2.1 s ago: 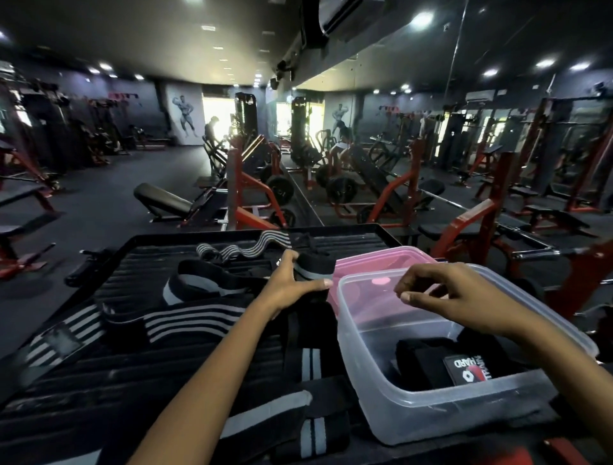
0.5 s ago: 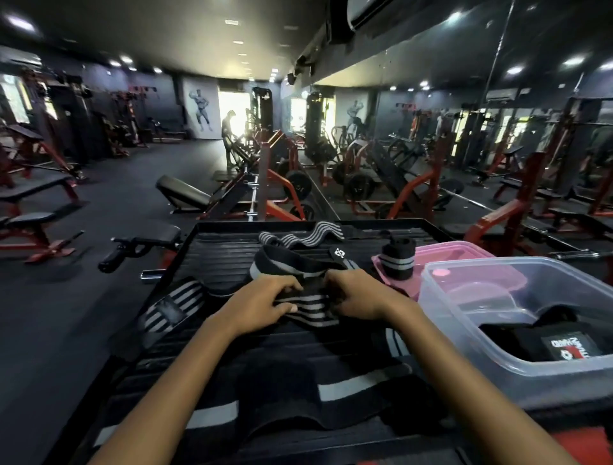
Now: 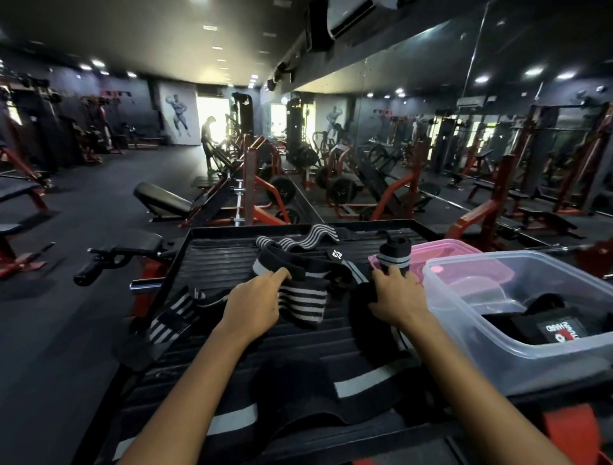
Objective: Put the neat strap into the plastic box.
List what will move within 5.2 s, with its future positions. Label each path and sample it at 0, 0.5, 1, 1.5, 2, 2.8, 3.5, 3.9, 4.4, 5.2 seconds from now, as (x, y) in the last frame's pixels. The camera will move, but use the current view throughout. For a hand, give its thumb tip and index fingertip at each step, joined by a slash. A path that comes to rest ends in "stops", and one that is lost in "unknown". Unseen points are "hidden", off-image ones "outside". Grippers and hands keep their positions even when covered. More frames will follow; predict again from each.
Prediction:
black Nivia wrist wrap with two grey stripes: (373, 313) (350, 302) (353, 288) (373, 244) (381, 216) (406, 202) (370, 181) (323, 232) (287, 271) (308, 281)
black wrist wrap with four grey stripes: (218, 305) (268, 286) (241, 293) stops
black strap with one wide grey stripe: (296, 398) (296, 398) (296, 398) (296, 398) (296, 398) (279, 357) (278, 352) stops
left hand: (275, 289)/(291, 267) (257, 279)/(255, 263) (310, 306)/(319, 281) (339, 277)/(327, 241) (320, 248)/(309, 249) (330, 313)/(328, 285) (332, 231)/(347, 240) (249, 227)/(242, 214) (198, 247)/(186, 238) (242, 226)/(245, 215)
right hand: (375, 299)/(378, 278) (369, 304)/(362, 294) (339, 287)/(355, 269) (361, 240)/(373, 232) (373, 208)/(390, 203) (405, 138)/(433, 148) (376, 163)/(384, 174) (343, 253)/(337, 223) (368, 314)/(364, 293) (376, 257)/(379, 258)

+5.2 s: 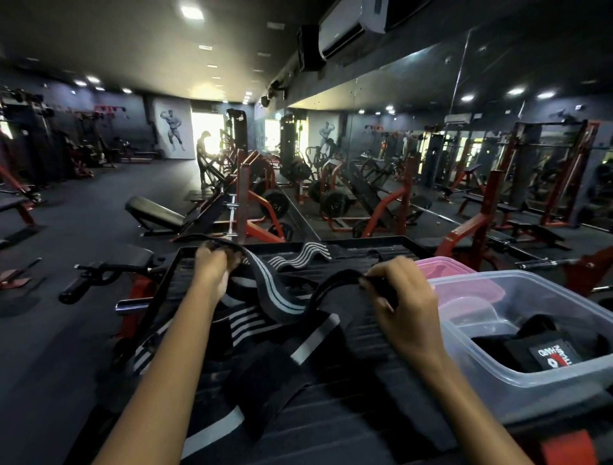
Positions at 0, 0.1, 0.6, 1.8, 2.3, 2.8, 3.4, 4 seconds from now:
black Nivia wrist wrap with two grey stripes: (298, 304) (290, 300) (273, 294) (298, 295) (302, 292) (299, 291) (300, 286) (305, 285)
left hand: (231, 247)/(235, 236) (242, 234)/(252, 226) (225, 234)/(210, 234) (302, 292)/(295, 265) (305, 305)/(296, 273) (304, 305)/(294, 270) (304, 297)/(296, 276) (306, 302)/(296, 277)
right hand: (366, 282)/(368, 283) (346, 305)/(346, 311) (297, 348)/(312, 300) (306, 284)/(297, 264) (312, 269)/(305, 279) (309, 284)/(303, 272) (309, 300)/(300, 270) (309, 302)/(305, 273)

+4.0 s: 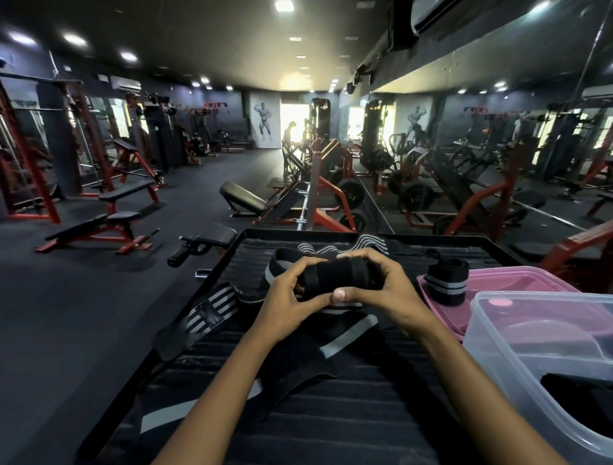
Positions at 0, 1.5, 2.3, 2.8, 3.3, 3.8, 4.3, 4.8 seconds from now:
black Nivia wrist wrap with two grey stripes: (337, 277) (347, 266) (329, 281) (331, 269) (352, 270) (364, 301) (476, 245) (502, 269)
left hand: (337, 294)/(330, 267) (341, 286)/(323, 267) (308, 259)/(326, 277) (324, 272)/(327, 264) (345, 289)/(326, 267) (350, 291)/(350, 280) (442, 283)/(432, 267) (470, 286)/(449, 256)
right hand: (337, 295)/(339, 265) (354, 258)/(353, 237) (328, 301)/(319, 263) (339, 282)/(354, 250) (359, 273)/(369, 255) (356, 301)/(361, 280) (467, 240)/(480, 222) (494, 276)/(499, 252)

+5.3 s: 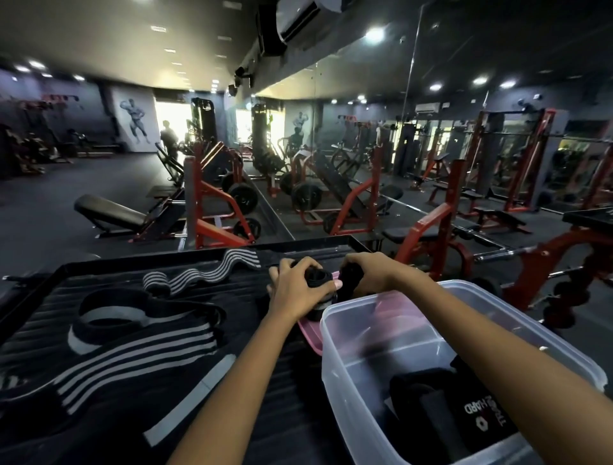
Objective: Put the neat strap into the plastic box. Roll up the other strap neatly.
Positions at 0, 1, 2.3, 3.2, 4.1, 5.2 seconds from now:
black Nivia wrist wrap with two grey stripes: (319, 288) (301, 253) (430, 340) (431, 344) (421, 341) (421, 341)
black Nivia wrist wrap with two grey stripes: (350, 278) (355, 243) (477, 321) (476, 330) (459, 329) (459, 329)
black wrist wrap with four grey stripes: (57, 393) (57, 393) (57, 393) (57, 393) (152, 349) (126, 345)
left hand: (336, 283)/(322, 269) (299, 265)/(284, 198) (409, 334)/(441, 312) (411, 337)/(442, 312) (156, 347)/(160, 323) (69, 370)/(57, 366)
right hand: (349, 292)/(341, 271) (347, 239)/(345, 223) (475, 327)/(461, 289) (478, 315)/(448, 293) (177, 352)/(181, 322) (219, 303)/(222, 299)

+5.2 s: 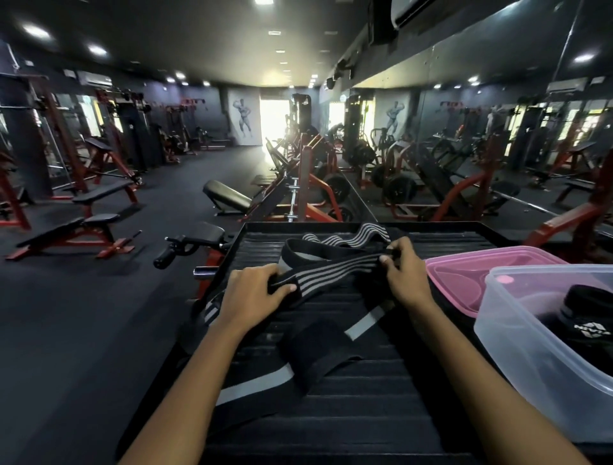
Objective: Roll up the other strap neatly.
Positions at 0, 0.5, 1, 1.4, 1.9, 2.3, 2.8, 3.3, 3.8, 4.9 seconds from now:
black wrist wrap with four grey stripes: (295, 284) (315, 279) (329, 258) (387, 198) (352, 264) (372, 269) (364, 262) (358, 257) (349, 262) (365, 253)
left hand: (294, 283)/(285, 279) (266, 274)/(261, 281) (261, 247)/(269, 224) (294, 198)/(319, 191) (297, 228)/(314, 226) (366, 287)/(368, 250) (354, 263)/(349, 233) (351, 262)/(350, 247) (343, 257)/(343, 245) (364, 268)/(364, 248)
right hand: (384, 257)/(387, 254) (427, 239)/(440, 234) (413, 234)/(424, 228) (453, 218)/(463, 210) (365, 302)/(351, 282) (358, 264)/(373, 254) (363, 268)/(361, 257) (361, 271)/(360, 242) (353, 274)/(346, 251) (369, 256)/(365, 241)

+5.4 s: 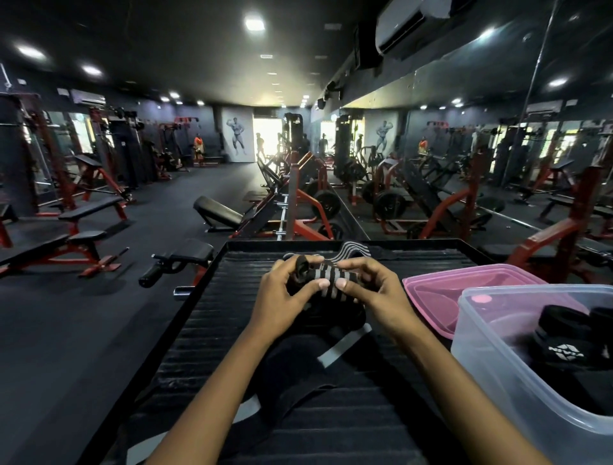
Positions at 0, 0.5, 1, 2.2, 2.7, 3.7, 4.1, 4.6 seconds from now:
left hand: (326, 282)/(321, 254) (324, 286)/(323, 261) (338, 299)/(334, 265) (332, 286)/(325, 274) (330, 278)/(329, 268) (326, 269)/(326, 261) (338, 292)/(327, 255) (319, 261)/(324, 265)
right hand: (336, 282)/(337, 267) (334, 291)/(336, 273) (337, 280)/(341, 270) (329, 311)/(338, 250) (332, 294)/(332, 262) (329, 293)/(339, 262) (333, 286)/(332, 267) (328, 297)/(334, 260)

